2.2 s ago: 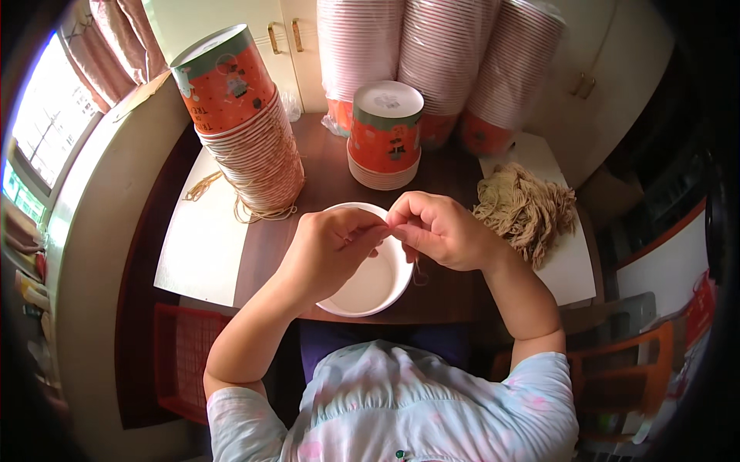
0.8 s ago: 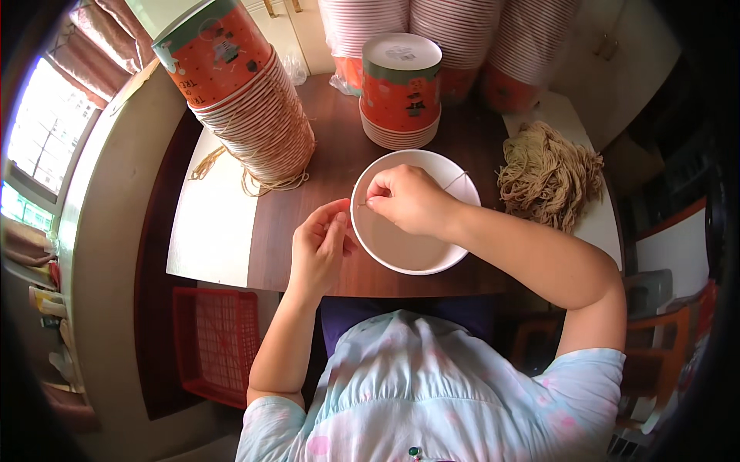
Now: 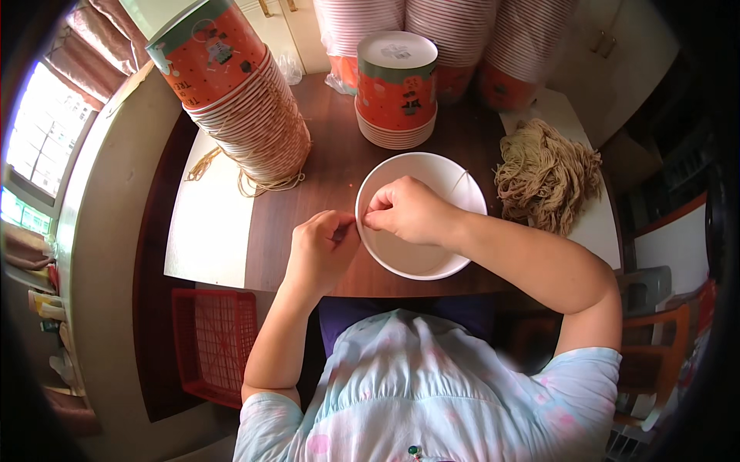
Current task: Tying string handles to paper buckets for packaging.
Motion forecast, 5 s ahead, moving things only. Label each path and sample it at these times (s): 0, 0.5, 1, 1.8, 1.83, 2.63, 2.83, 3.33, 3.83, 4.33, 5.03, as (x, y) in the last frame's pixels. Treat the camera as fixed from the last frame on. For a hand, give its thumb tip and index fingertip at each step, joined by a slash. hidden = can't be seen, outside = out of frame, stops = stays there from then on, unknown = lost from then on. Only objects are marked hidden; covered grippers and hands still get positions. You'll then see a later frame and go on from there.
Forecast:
orange paper bucket with white interior: (420, 219) (424, 218) (424, 218) (424, 218) (424, 218) (423, 221) (423, 222) (425, 215) (401, 186) (399, 192) (399, 192)
piece of tan string: (458, 182) (462, 183) (390, 223) (468, 200) (468, 200) (466, 206) (465, 206) (377, 238) (398, 257) (387, 285) (399, 277)
left hand: (352, 225)/(352, 223) (347, 220)/(348, 207) (364, 222)/(371, 234) (341, 228)/(343, 219) (337, 229)/(339, 220) (353, 234)/(354, 225) (355, 233)/(353, 228) (320, 258)/(321, 258) (376, 236)/(374, 232) (376, 262)/(367, 225) (374, 258)/(367, 229)
right hand: (369, 220)/(373, 223) (377, 211)/(381, 216) (385, 226)/(383, 220) (378, 225)/(380, 229) (378, 224)/(380, 228) (369, 223)/(372, 226) (369, 226)/(373, 227) (404, 296)/(402, 241) (411, 267)/(414, 267) (406, 285)/(404, 272) (407, 258)/(407, 251)

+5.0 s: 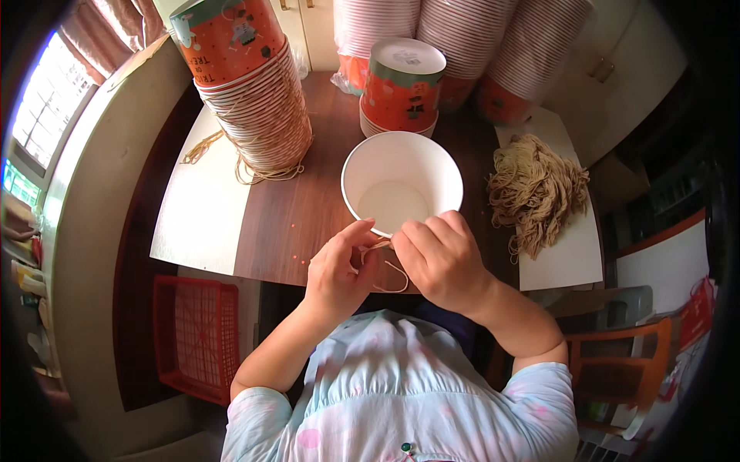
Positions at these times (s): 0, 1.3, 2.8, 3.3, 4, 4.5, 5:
orange paper bucket with white interior: (401, 186) (378, 182) (364, 178) (361, 177) (344, 183) (344, 186) (357, 194)
piece of tan string: (395, 268) (371, 261) (363, 241) (363, 246) (363, 248) (360, 261) (318, 283)
left hand: (371, 250)/(368, 220) (369, 247)/(357, 231) (355, 254)/(357, 242) (344, 253)/(342, 252) (347, 251)/(345, 250) (355, 279)/(359, 283) (281, 254)/(297, 252)
right hand: (405, 250)/(406, 243) (385, 251)/(381, 239) (375, 238)/(362, 238) (382, 231)/(371, 233) (382, 227)/(375, 229) (366, 251)/(363, 242) (411, 227)/(415, 221)

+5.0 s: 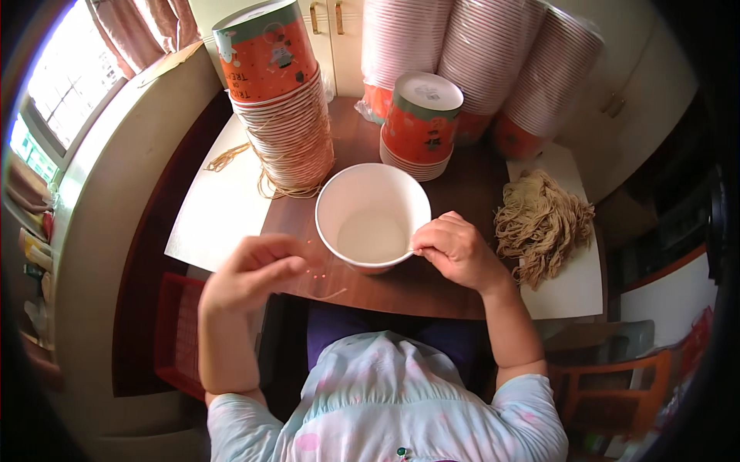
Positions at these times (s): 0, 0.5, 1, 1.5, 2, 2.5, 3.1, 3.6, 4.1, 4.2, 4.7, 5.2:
orange paper bucket with white interior: (372, 217) (381, 228) (381, 228) (381, 228) (381, 228) (387, 225) (376, 246) (373, 249) (418, 247) stops
piece of tan string: (330, 293) (395, 234) (386, 200) (394, 196) (401, 236) (412, 237) (407, 266) (400, 268) (381, 212) (383, 216) (373, 236) (371, 238)
left hand: (300, 263)/(314, 264) (407, 181)/(423, 158) (378, 198)/(394, 170) (336, 204)/(355, 183) (363, 181)/(373, 151) (340, 202)/(340, 194) (345, 205)/(337, 209) (343, 203)/(334, 203) (362, 232)/(367, 215) (363, 233)/(368, 220) (351, 244)/(361, 234) (351, 244)/(361, 233)
right hand: (419, 252)/(423, 246) (409, 206)/(388, 186) (403, 193)/(379, 168) (437, 180)/(437, 185) (361, 190)/(357, 188) (364, 193)/(370, 198) (381, 205)/(384, 205) (380, 205)/(384, 206) (387, 204)/(387, 202) (390, 212)/(390, 211) (382, 233)/(385, 236) (379, 236)/(381, 238)

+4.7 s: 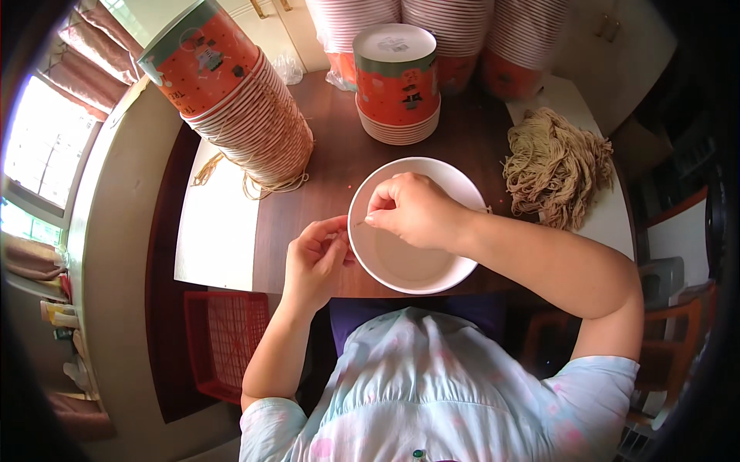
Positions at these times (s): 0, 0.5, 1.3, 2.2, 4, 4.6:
orange paper bucket with white interior: (415, 229) (415, 228) (418, 229) (382, 198) (407, 189) (406, 190)
piece of tan string: (363, 223) (362, 225) (479, 213) (422, 177) (376, 252) (454, 174)
left hand: (342, 235)/(351, 221) (343, 235)/(351, 221) (347, 234)/(349, 225) (338, 275)/(328, 254) (373, 296)/(370, 299) (382, 250)/(369, 231)
right hand: (372, 218)/(378, 219) (370, 221)/(374, 222) (364, 224)/(367, 226) (410, 260)/(407, 245) (403, 247)/(409, 239) (411, 247)/(412, 234)

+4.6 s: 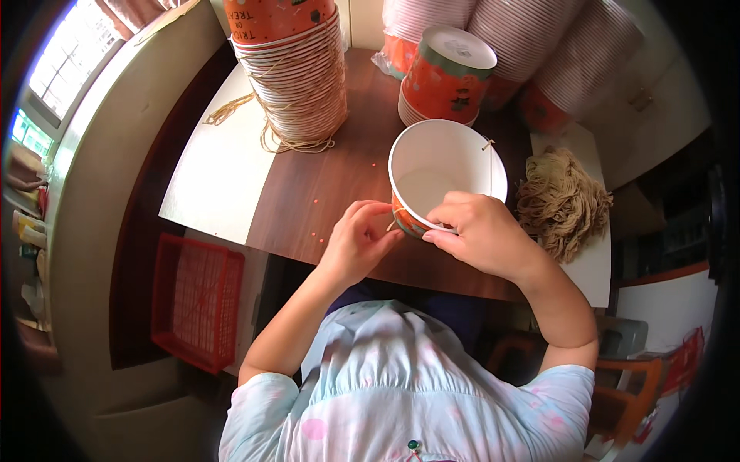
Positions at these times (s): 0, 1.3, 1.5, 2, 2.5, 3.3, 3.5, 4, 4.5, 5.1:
orange paper bucket with white interior: (446, 180) (442, 198) (449, 198) (459, 234) (484, 201) (474, 198) (472, 198) (464, 205) (462, 206) (459, 214)
piece of tan string: (490, 179) (433, 222) (426, 229) (413, 208) (438, 234) (436, 224) (424, 224) (408, 204) (437, 227) (423, 225)
left hand: (396, 233)/(387, 212) (408, 226)/(422, 220) (407, 229)/(423, 223) (408, 238)/(412, 240) (414, 226)/(420, 229) (390, 218)/(404, 208) (389, 226)/(405, 218) (393, 216)/(401, 200) (387, 200)/(402, 206) (423, 226)/(428, 233)
right hand: (433, 236)/(435, 224) (447, 219)/(456, 215) (442, 232)/(449, 225) (433, 201)/(437, 188) (460, 264)/(462, 256) (464, 229)/(463, 223) (446, 224)/(442, 206) (421, 218)/(422, 213) (472, 229)/(475, 224) (447, 190)/(454, 169)

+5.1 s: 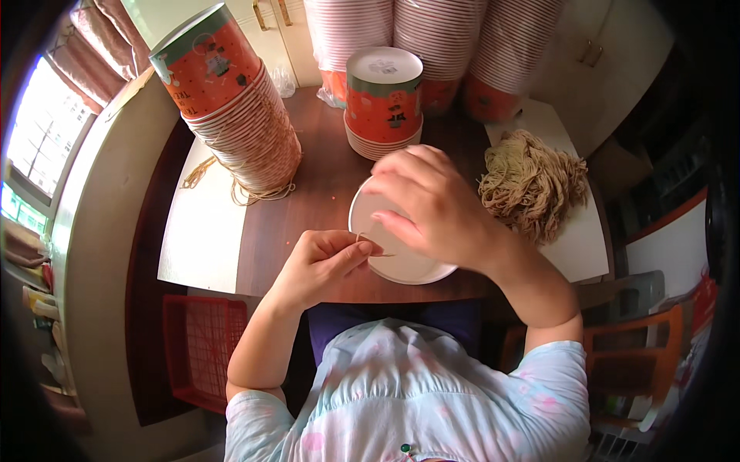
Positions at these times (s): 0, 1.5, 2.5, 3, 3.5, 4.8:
orange paper bucket with white interior: (405, 229) (374, 197) (367, 196) (367, 195) (364, 196) (360, 193)
piece of tan string: (372, 247) (378, 206) (375, 204) (370, 200) (366, 201) (363, 201)
left hand: (370, 248)/(381, 252) (354, 269)/(349, 262) (354, 275)/(354, 263) (351, 280)/(349, 274) (354, 273)/(351, 268) (369, 267)/(367, 251)
right hand: (381, 211)/(378, 191) (373, 270)/(364, 262) (372, 262)/(357, 255) (368, 255)/(358, 254) (382, 257)/(375, 255) (387, 255)/(381, 252)

